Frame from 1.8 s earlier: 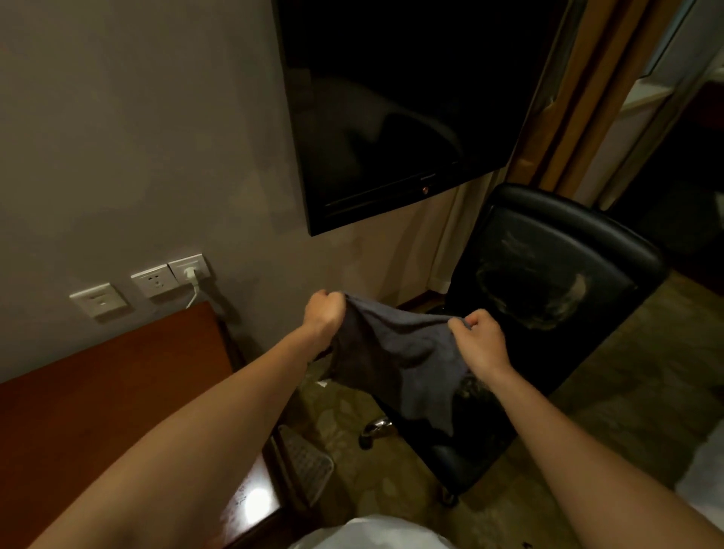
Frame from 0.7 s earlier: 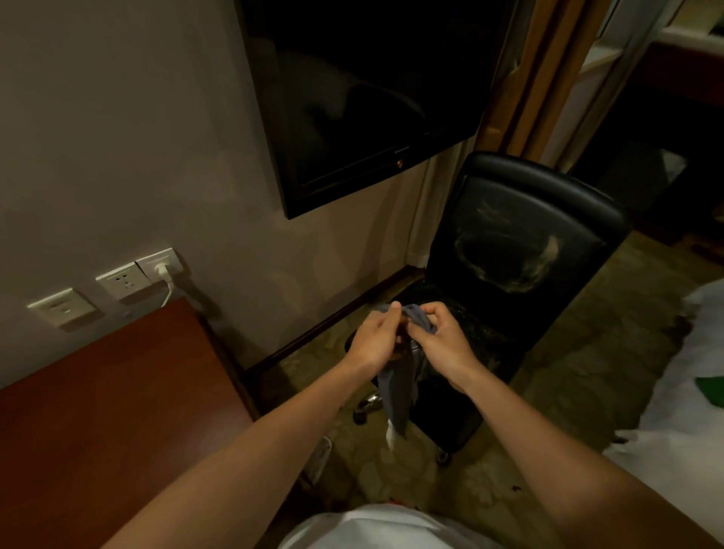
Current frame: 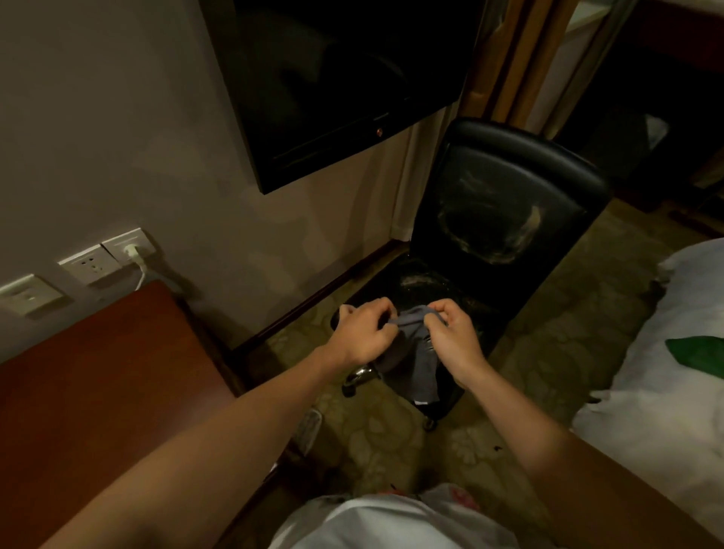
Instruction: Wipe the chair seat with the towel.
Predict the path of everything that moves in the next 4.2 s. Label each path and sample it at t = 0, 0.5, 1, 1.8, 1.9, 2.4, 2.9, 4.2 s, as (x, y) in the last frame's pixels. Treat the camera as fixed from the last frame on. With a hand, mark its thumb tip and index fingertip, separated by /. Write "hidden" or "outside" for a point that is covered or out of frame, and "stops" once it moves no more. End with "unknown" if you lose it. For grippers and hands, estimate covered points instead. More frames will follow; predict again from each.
gray towel with white tag: (412, 351) (447, 343) (462, 328) (437, 313) (437, 308) (435, 287) (442, 267) (478, 319)
left hand: (394, 323)/(395, 324) (426, 331)/(416, 319) (435, 315)/(423, 300) (398, 294)/(398, 280) (399, 288)/(396, 275) (406, 275)/(394, 268) (420, 265)/(411, 265) (448, 315)/(437, 315)
right hand: (428, 317)/(423, 312) (463, 307)/(459, 305) (480, 295)/(478, 295) (459, 279)/(456, 282) (457, 276)/(455, 280) (444, 252)/(441, 257) (448, 240)/(447, 244) (476, 280)/(473, 285)

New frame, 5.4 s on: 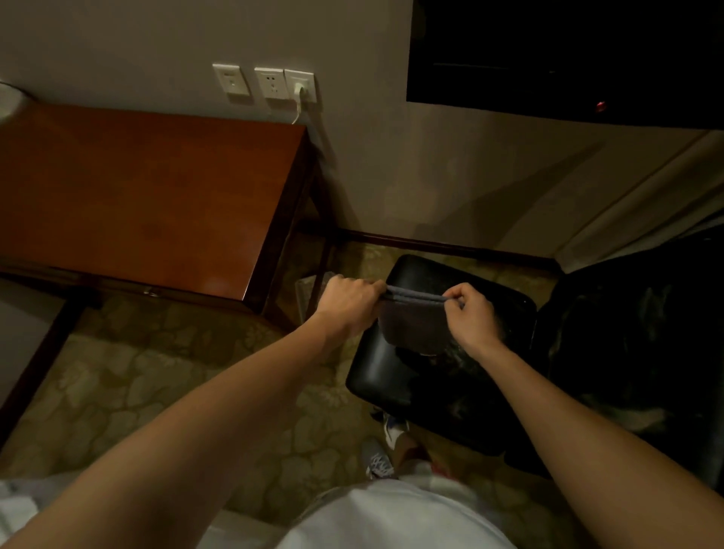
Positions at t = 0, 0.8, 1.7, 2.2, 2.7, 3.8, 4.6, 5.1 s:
gray towel with white tag: (415, 318) (354, 314) (330, 345) (337, 360) (346, 372) (358, 371) (352, 388) (345, 384)
left hand: (385, 296)/(381, 293) (324, 291)/(323, 287) (307, 323)/(302, 313) (318, 344)/(314, 335) (337, 351)/(339, 323) (356, 372)/(355, 350) (345, 374)/(354, 365) (339, 365)/(345, 349)
right hand: (453, 299)/(446, 299) (391, 298)/(383, 297) (364, 338)/(360, 331) (367, 356)/(362, 351) (385, 361)/(386, 349) (360, 358)/(369, 339) (344, 388)/(361, 361) (333, 386)/(348, 358)

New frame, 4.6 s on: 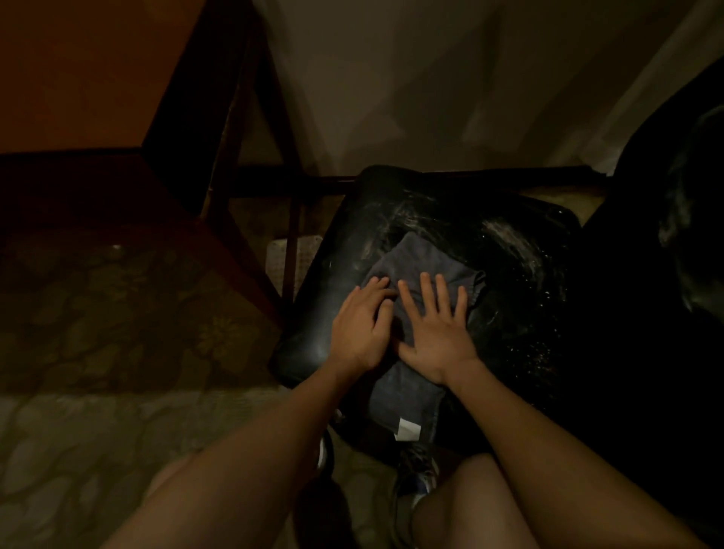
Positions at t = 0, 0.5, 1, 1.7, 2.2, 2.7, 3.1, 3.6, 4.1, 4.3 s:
gray towel with white tag: (403, 328) (388, 323) (382, 291) (377, 267) (376, 252) (381, 226) (385, 227) (382, 214) (356, 231) (350, 246)
black leather swivel chair: (554, 345) (554, 345) (554, 345) (554, 345) (554, 345) (554, 345) (554, 345) (554, 345) (538, 286) (530, 283)
left hand: (386, 301)/(395, 289) (370, 288)/(372, 266) (356, 255)/(364, 250) (362, 254)/(358, 239) (361, 246)/(357, 231) (370, 206)/(364, 204) (387, 223)/(370, 197) (373, 199)/(360, 177) (352, 220)/(338, 196) (344, 230)/(328, 207)
right hand: (386, 333)/(405, 279) (367, 334)/(381, 279) (364, 296)/(375, 246) (359, 269)/(369, 224) (357, 252)/(366, 213) (372, 214)/(378, 190) (383, 191)/(387, 170) (365, 176)/(376, 155) (339, 200)/(351, 173) (329, 210)/(343, 182)

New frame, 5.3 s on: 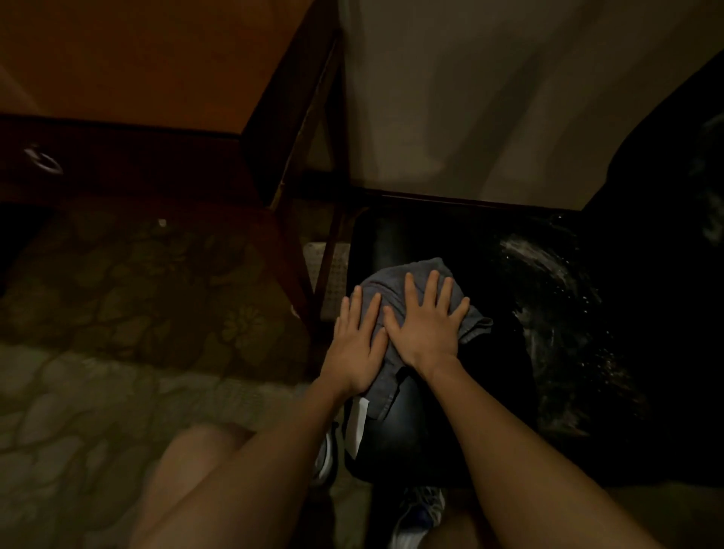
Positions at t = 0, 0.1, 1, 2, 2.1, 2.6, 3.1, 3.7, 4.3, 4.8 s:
gray towel with white tag: (398, 323) (398, 336) (418, 395) (524, 387) (533, 384) (547, 336) (536, 279) (523, 235) (518, 232) (514, 262)
black leather swivel chair: (571, 340) (575, 340) (602, 329) (612, 313) stops
left hand: (385, 326)/(376, 293) (385, 339)/(377, 305) (411, 419)/(402, 371) (537, 395)/(542, 354) (546, 388)/(551, 350) (558, 336)/(566, 307) (547, 272)/(558, 249) (530, 227)/(539, 207) (524, 222)/(532, 202) (520, 258)/(526, 231)
right hand: (387, 305)/(412, 272) (388, 317)/(414, 284) (415, 389)/(444, 355) (544, 376)/(580, 364) (555, 370)/(590, 357) (562, 323)/(601, 313) (551, 266)/(586, 255) (536, 222)/(564, 211) (526, 218)/(561, 207) (517, 252)/(563, 239)

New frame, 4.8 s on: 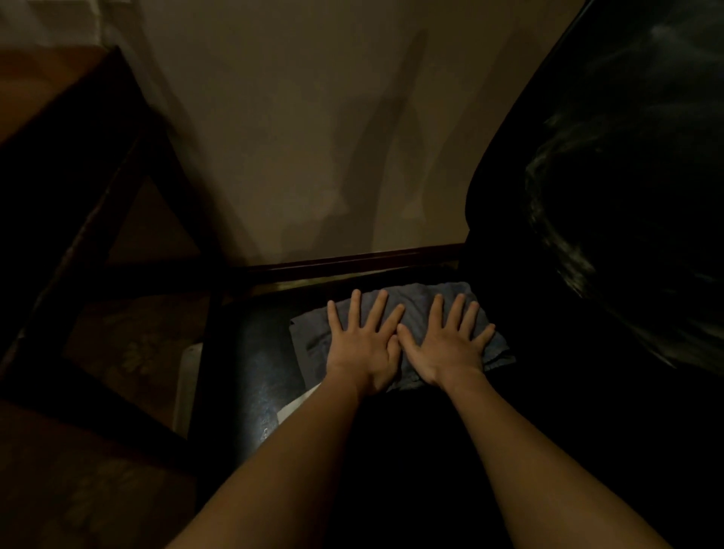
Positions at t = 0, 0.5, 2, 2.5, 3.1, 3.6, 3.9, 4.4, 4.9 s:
gray towel with white tag: (398, 336) (402, 412) outside outside outside outside outside outside (497, 506)
left hand: (400, 334)/(400, 299) (404, 425)/(401, 371) outside outside outside outside outside outside (523, 532)/(515, 450)
right hand: (398, 325)/(442, 295) (401, 402)/(450, 358) outside outside outside outside outside outside (531, 518)/(556, 470)

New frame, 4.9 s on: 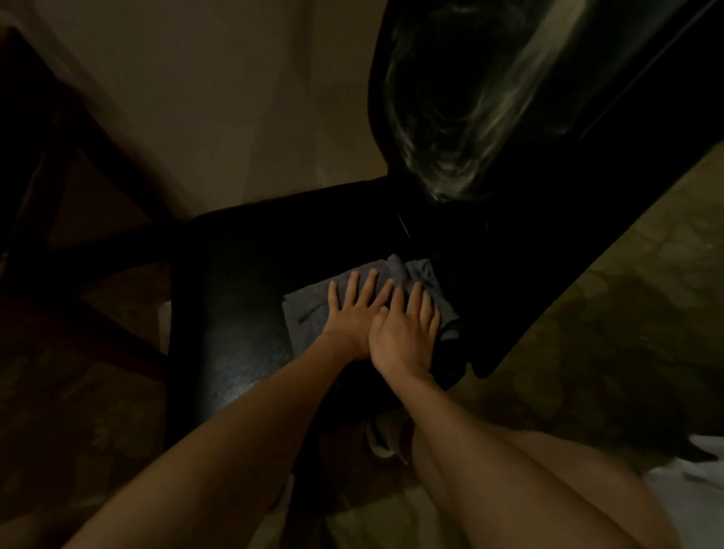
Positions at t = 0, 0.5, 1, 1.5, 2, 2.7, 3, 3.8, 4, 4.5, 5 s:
gray towel with white tag: (373, 311) (378, 290) (376, 273) (370, 302) (361, 322) (363, 343) (361, 367) (341, 385) (337, 387) (323, 398) (329, 329)
black leather swivel chair: (430, 243) (430, 243) (430, 243) (436, 250) (436, 265) stops
left hand: (395, 326)/(388, 279) (390, 277)/(391, 251) (386, 262)/(382, 237) (395, 298)/(391, 268) (388, 329)/(384, 291) (385, 357)/(384, 314) (376, 385)/(377, 339) (345, 424)/(352, 376) (341, 427)/(351, 379) (319, 390)/(339, 358) (320, 310)/(332, 288)
right hand: (386, 306)/(405, 278) (397, 277)/(408, 253) (393, 263)/(401, 236) (400, 293)/(406, 267) (397, 312)/(401, 280) (390, 341)/(400, 298) (380, 368)/(397, 325) (353, 454)/(380, 398) (356, 450)/(373, 401) (336, 371)/(358, 355) (344, 293)/(353, 278)

